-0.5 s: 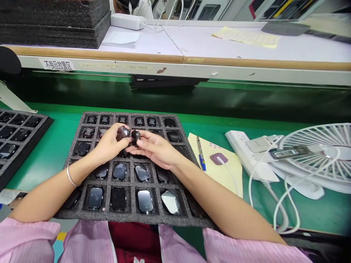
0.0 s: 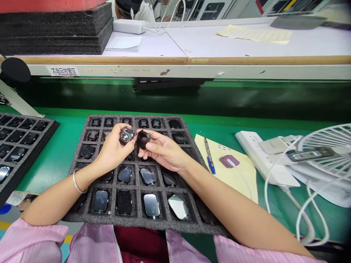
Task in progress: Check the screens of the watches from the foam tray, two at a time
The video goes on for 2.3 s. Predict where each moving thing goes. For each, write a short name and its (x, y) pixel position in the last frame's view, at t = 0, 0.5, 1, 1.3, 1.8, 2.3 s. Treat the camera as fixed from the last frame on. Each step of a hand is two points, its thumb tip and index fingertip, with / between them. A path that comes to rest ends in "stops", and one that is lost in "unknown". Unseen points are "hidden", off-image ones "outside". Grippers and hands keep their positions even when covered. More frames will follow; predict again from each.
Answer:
right hand: (144, 146)/(137, 132) (146, 146)/(137, 133) (147, 147)/(137, 135) (148, 147)/(138, 137) (150, 147)/(139, 137) (153, 146)/(139, 135)

